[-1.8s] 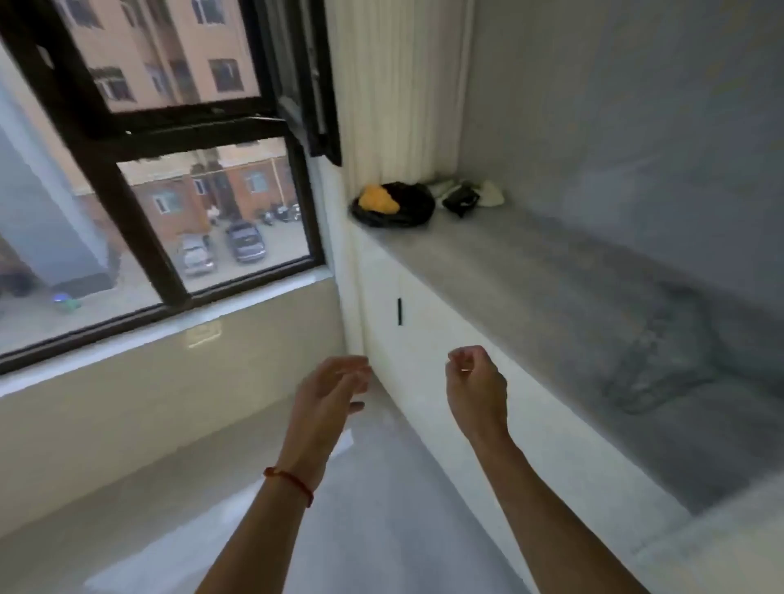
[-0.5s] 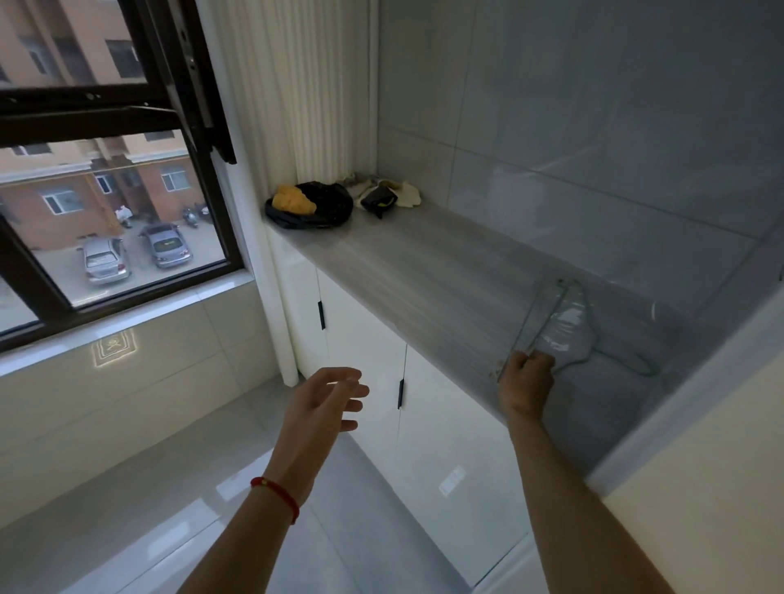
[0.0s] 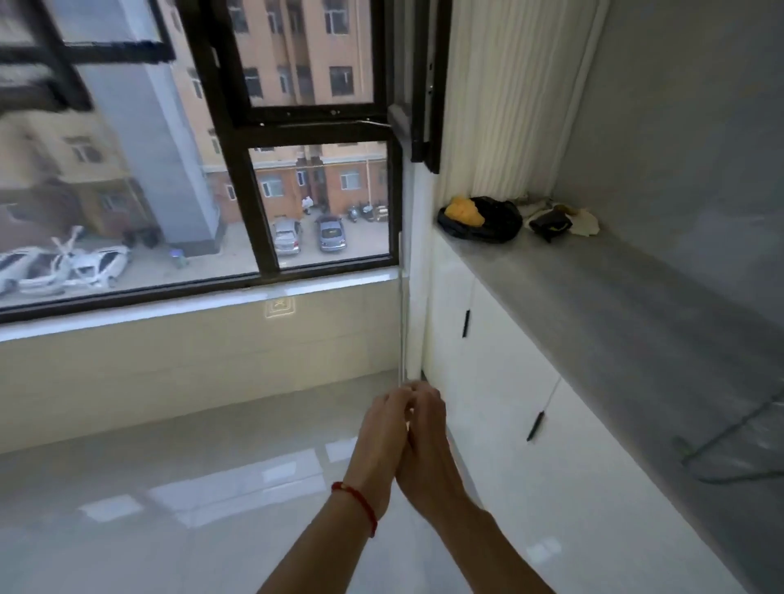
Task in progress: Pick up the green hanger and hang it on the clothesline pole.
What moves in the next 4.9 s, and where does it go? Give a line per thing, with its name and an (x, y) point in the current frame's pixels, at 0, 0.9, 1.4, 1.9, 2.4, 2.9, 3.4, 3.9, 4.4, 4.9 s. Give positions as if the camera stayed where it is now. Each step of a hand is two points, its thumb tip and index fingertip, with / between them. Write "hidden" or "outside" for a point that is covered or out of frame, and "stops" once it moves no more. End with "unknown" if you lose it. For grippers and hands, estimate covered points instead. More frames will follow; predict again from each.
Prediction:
green wire hanger: (405, 337) outside outside outside outside outside outside stops
green wire hanger: (747, 447) (747, 447) (747, 447) (747, 447) (747, 447) (747, 447) (747, 447) (747, 447) outside (698, 384)
left hand: (411, 395)/(428, 399) outside outside outside outside outside outside (405, 387)/(413, 375) (584, 411)/(596, 400) (546, 403)/(558, 392)
right hand: (379, 427)/(379, 414) outside outside outside outside outside outside (448, 371)/(441, 362) (673, 443)/(728, 480) (652, 437)/(646, 440)

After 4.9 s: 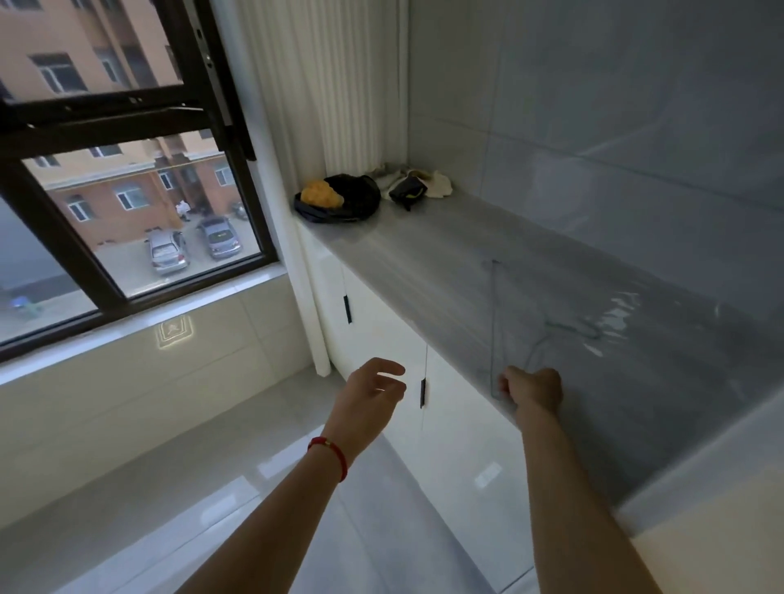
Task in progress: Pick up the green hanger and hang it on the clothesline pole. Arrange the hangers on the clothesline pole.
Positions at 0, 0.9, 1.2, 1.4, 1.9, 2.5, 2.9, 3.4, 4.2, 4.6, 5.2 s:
green wire hanger: (524, 328) outside outside hidden hidden hidden hidden hidden hidden hidden hidden
left hand: (396, 387)/(406, 373) outside unknown
right hand: (508, 382)/(504, 386) outside unknown

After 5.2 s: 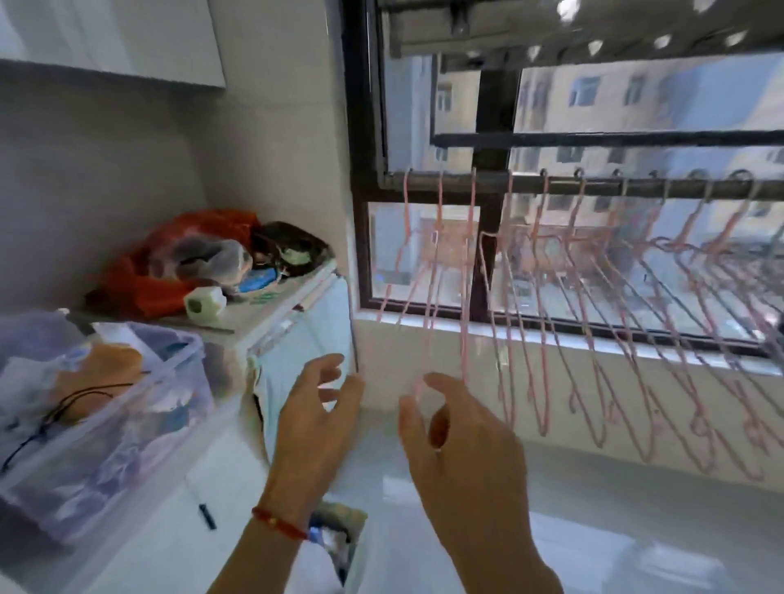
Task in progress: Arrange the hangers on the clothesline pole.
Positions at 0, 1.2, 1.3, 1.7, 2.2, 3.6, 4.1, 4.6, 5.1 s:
left hand: (352, 374)/(348, 359) (382, 385)/(402, 390) (384, 385)/(402, 392) (385, 388)/(380, 376) (370, 380)/(352, 354) (398, 360)/(384, 312) (393, 367)/(378, 315) (402, 369)/(387, 317) (422, 368)/(405, 317)
right hand: (401, 394)/(414, 374) (392, 390)/(407, 388) (390, 390)/(407, 385) (415, 376)/(441, 366) (441, 388)/(457, 390) (484, 382)/(507, 387) (482, 397)/(494, 401) (485, 393)/(498, 395) (546, 376)/(583, 369)

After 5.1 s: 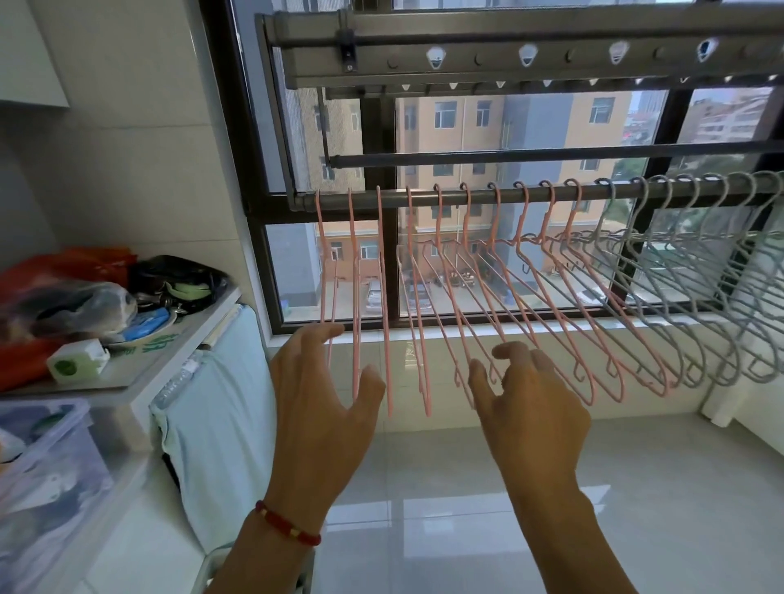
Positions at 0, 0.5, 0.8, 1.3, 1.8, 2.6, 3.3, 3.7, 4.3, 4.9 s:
left hand: (374, 369)/(348, 327) (425, 362)/(397, 320) (440, 358)/(408, 319) (500, 380)/(460, 374) (476, 383)/(451, 379) (484, 377)/(453, 367) (503, 367)/(478, 356) (511, 368)/(483, 354) (515, 366)/(490, 351) (528, 368)/(502, 353)
right hand: (473, 354)/(497, 343) (500, 364)/(506, 371) (495, 365)/(502, 372) (510, 363)/(515, 360) (529, 359)/(541, 349) (528, 361)/(533, 361) (580, 350)/(582, 364) (566, 350)/(567, 360) (612, 344)/(625, 337) (597, 356)/(598, 368)

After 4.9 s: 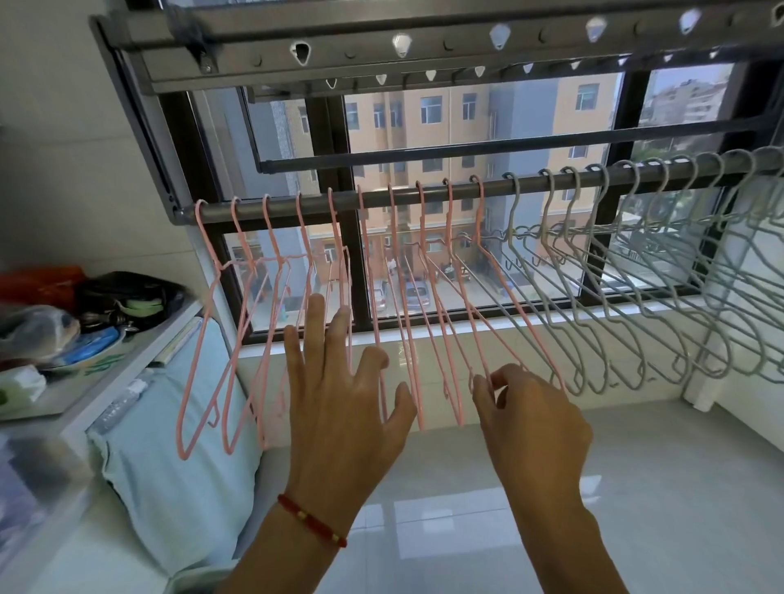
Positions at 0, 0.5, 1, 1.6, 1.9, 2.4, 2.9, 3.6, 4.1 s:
left hand: (402, 386)/(381, 370) (408, 383)/(388, 366) (417, 388)/(394, 367) (440, 392)/(419, 369) (464, 388)/(446, 362) (523, 374)/(504, 341) (508, 375)/(494, 342) (507, 374)/(489, 342) (513, 372)/(495, 343)
right hand: (483, 367)/(490, 379) (494, 359)/(508, 360) (546, 363)/(554, 374) (518, 370)/(528, 378) (533, 367)/(544, 368) (565, 356)/(578, 348) (562, 362)/(566, 371) (554, 364)/(557, 371) (555, 365)/(563, 370)

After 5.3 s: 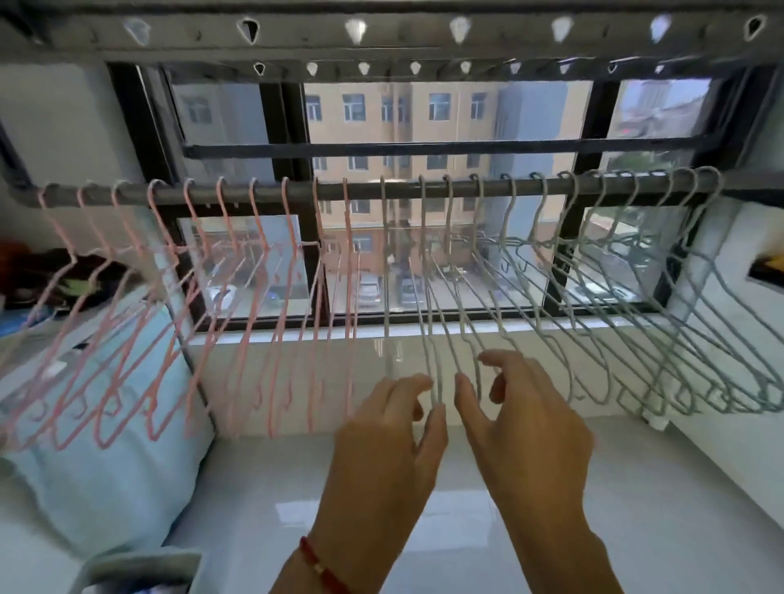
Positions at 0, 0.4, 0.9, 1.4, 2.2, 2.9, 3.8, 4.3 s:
green wire hanger: (521, 294) (521, 294) (521, 294) (521, 294) (521, 294) (521, 294) (527, 293) (542, 293)
left hand: (451, 415)/(444, 385) (472, 400)/(438, 366) (460, 391)/(439, 368) (460, 390)/(450, 380) (472, 383)/(459, 360) (478, 385)/(466, 362) (490, 389)/(478, 363) (501, 386)/(488, 361)
right hand: (457, 374)/(480, 355) (466, 381)/(482, 366) (477, 375)/(483, 383) (478, 375)/(482, 379) (517, 372)/(521, 382) (513, 368)/(519, 359) (546, 371)/(549, 377) (607, 349)/(626, 338)

